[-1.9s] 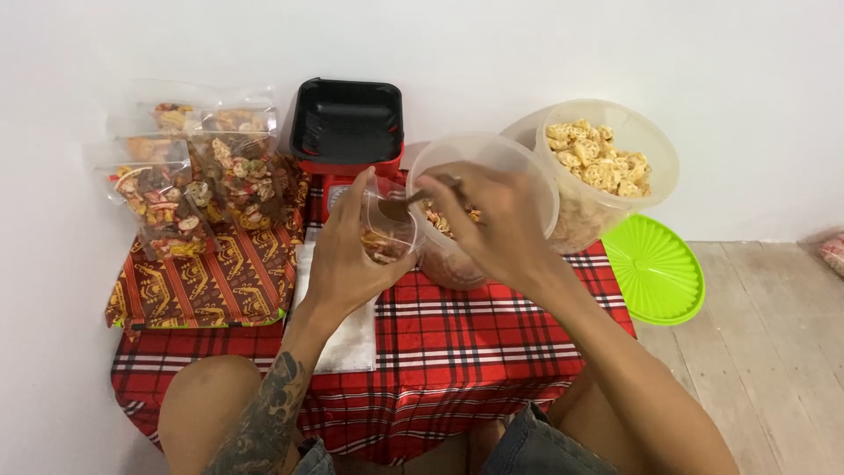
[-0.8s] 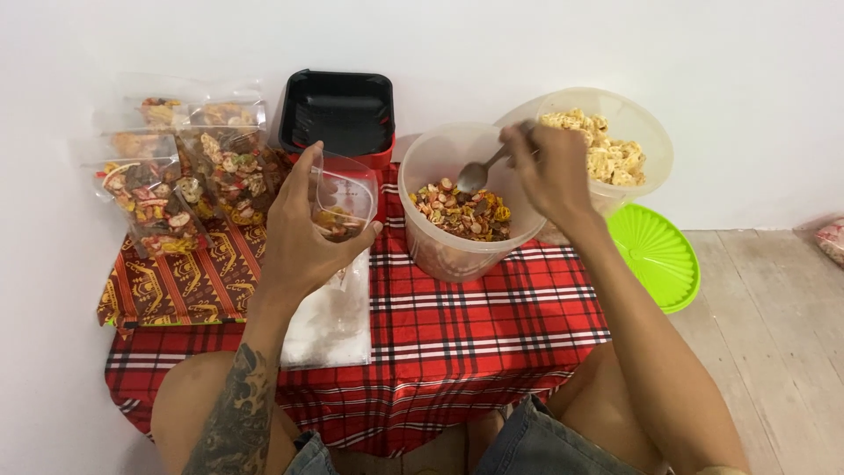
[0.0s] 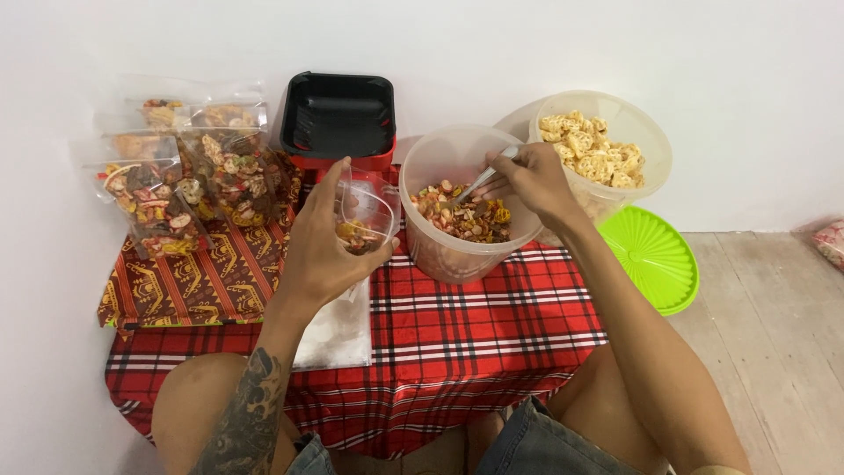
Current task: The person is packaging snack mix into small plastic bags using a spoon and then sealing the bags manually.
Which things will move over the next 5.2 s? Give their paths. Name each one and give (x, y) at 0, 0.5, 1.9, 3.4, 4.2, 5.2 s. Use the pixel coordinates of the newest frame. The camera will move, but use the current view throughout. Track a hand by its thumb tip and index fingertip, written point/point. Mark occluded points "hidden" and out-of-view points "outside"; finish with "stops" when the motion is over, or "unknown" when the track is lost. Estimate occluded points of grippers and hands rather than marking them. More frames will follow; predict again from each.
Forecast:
metal spoon: (477, 183) (495, 167) (477, 188) (492, 161) (517, 133) (481, 176)
clear zip bag of snack mix: (361, 230) (367, 234) (374, 238) stops
left hand: (397, 248)/(347, 161) (401, 253)/(357, 164) (407, 261)/(366, 171) (413, 259)/(372, 176) (409, 255)/(366, 172) (410, 257)/(365, 171)
right hand: (492, 157)/(483, 169) (525, 135)/(513, 151) (502, 153)/(496, 166) (531, 123)/(517, 135) (549, 97)/(538, 109) (488, 156)/(487, 167)

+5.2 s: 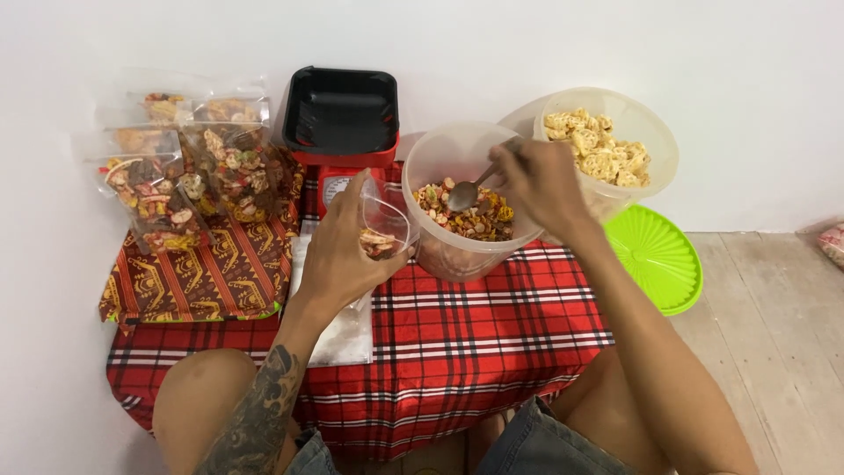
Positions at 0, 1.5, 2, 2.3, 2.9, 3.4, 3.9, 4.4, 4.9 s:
metal spoon: (485, 174) (477, 166) (415, 201) (415, 198) (501, 152) (480, 165) (467, 176) (477, 175) (478, 158)
right hand: (493, 154)/(492, 166) (509, 125)/(496, 139) (421, 191)/(413, 194) (422, 187)/(414, 188) (515, 126)/(511, 144) (488, 146)/(483, 159) (469, 156)/(468, 174) (503, 144)/(494, 154) (514, 122)/(501, 135)

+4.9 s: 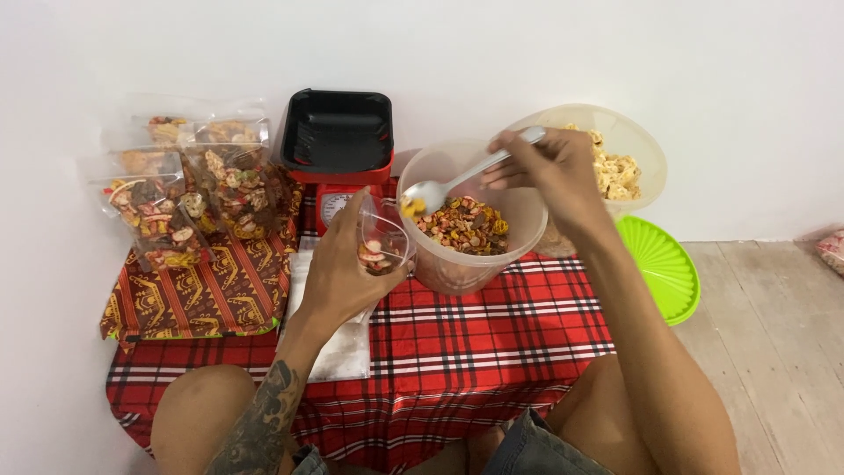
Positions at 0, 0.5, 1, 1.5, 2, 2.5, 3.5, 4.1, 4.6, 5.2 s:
metal spoon: (472, 172) (481, 149) (462, 205) (476, 190) (491, 166) (420, 196) (499, 150) (506, 203) (491, 220) (471, 200)
right hand: (505, 137)/(493, 149) (519, 114)/(498, 127) (473, 178)/(469, 196) (502, 157)/(492, 172) (523, 132)/(511, 145) (433, 180)/(427, 183) (532, 120)/(515, 138) (499, 175)/(506, 186) (485, 192)/(495, 204) (465, 179)/(465, 200)

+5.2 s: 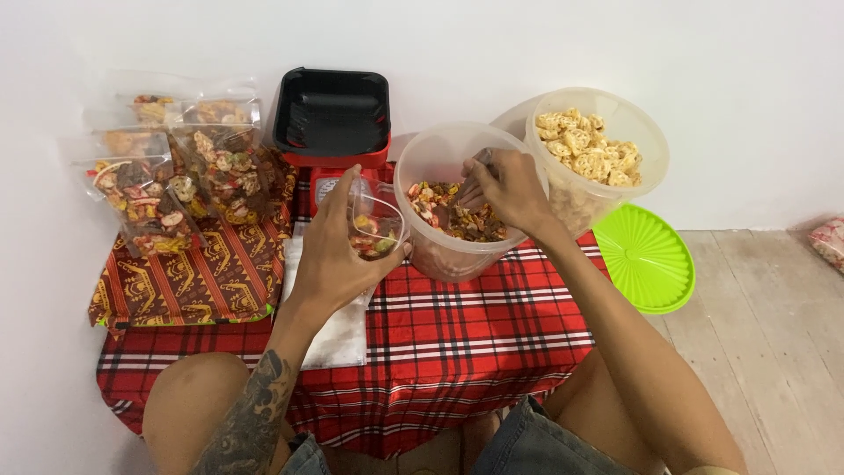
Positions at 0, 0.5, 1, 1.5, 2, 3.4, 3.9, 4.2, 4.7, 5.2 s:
metal spoon: (470, 186) (475, 178) (498, 158) (461, 159) (397, 200) hidden (438, 187) stops
clear zip bag of snack mix: (372, 235) (373, 237) (377, 236) (382, 237) (382, 234) (352, 220) (346, 213) (362, 195) (349, 198) (350, 180)
left hand: (409, 250)/(360, 165) (410, 253)/(361, 167) (413, 255)/(367, 169) (417, 255)/(369, 171) (417, 247)/(366, 160) (402, 217)/(319, 151) (393, 210)/(303, 150) (381, 236)/(340, 162) (361, 228)/(345, 187) (377, 244)/(336, 169)
right hand: (463, 164)/(463, 186) (492, 149)/(482, 162) (528, 126)/(517, 142) (497, 118)/(482, 137) (418, 190)/(404, 186) (426, 231)/(416, 225) (387, 236)/(383, 243) (404, 197)/(395, 197) (379, 237)/(372, 206) (366, 248)/(365, 203)

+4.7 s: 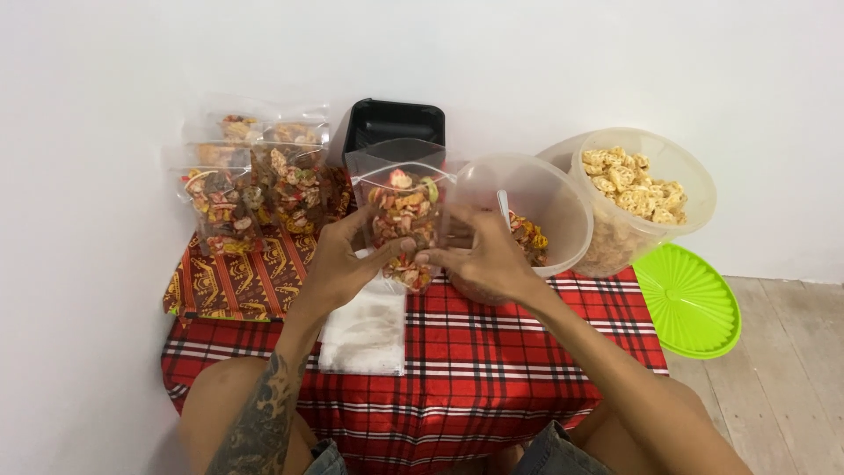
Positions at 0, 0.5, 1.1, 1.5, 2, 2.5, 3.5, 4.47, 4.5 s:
clear zip bag of snack mix: (402, 215) (406, 199) (406, 203) (412, 210) (412, 212) (408, 223) (399, 99) (397, 116) (397, 116)
left hand: (412, 243)/(400, 205) (425, 260)/(393, 188) (413, 261)/(396, 197) (387, 236)/(392, 204) (383, 222)/(382, 220) (371, 238)/(378, 235) (361, 94)/(367, 94) (368, 110)/(365, 105) (369, 110)/(366, 106)
right hand: (426, 253)/(422, 224) (415, 262)/(417, 221) (431, 247)/(427, 222) (451, 215)/(443, 213) (450, 220)/(442, 218) (437, 231)/(441, 229) (432, 101)/(428, 97) (431, 113)/(433, 103) (431, 113)/(433, 103)

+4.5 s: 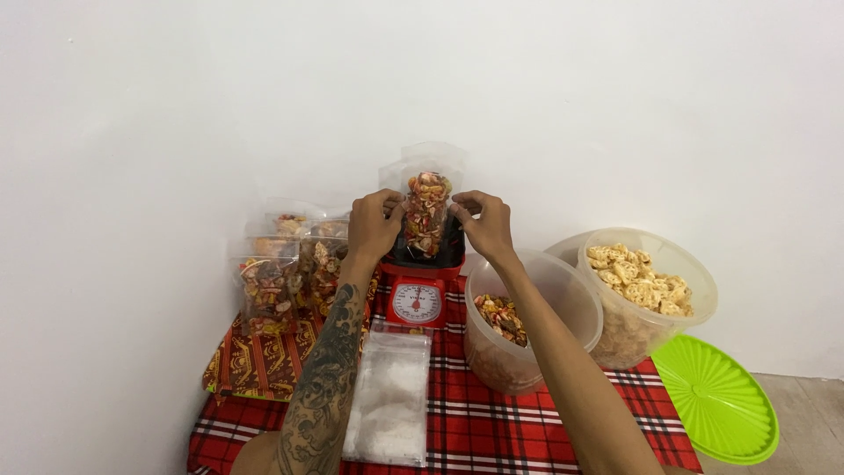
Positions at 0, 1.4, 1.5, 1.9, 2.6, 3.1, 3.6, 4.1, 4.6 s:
clear zip bag of snack mix: (426, 208) (425, 316) (428, 324) (436, 332) (439, 338) (440, 346) (438, 350) (436, 348) (433, 345)
left hand: (403, 204)/(401, 201) (432, 300)/(431, 270) (438, 310)/(443, 282) (443, 320)/(451, 297) (445, 317)/(456, 308) (447, 318)/(452, 309) (445, 313)/(448, 307) stops
right hand: (453, 206)/(455, 198) (454, 308)/(452, 300) (457, 322)/(457, 307) (454, 327)/(456, 294) (459, 322)/(460, 314) (458, 320)/(459, 313) (460, 316)/(460, 313) (464, 317)/(463, 313) (457, 324)/(453, 312)

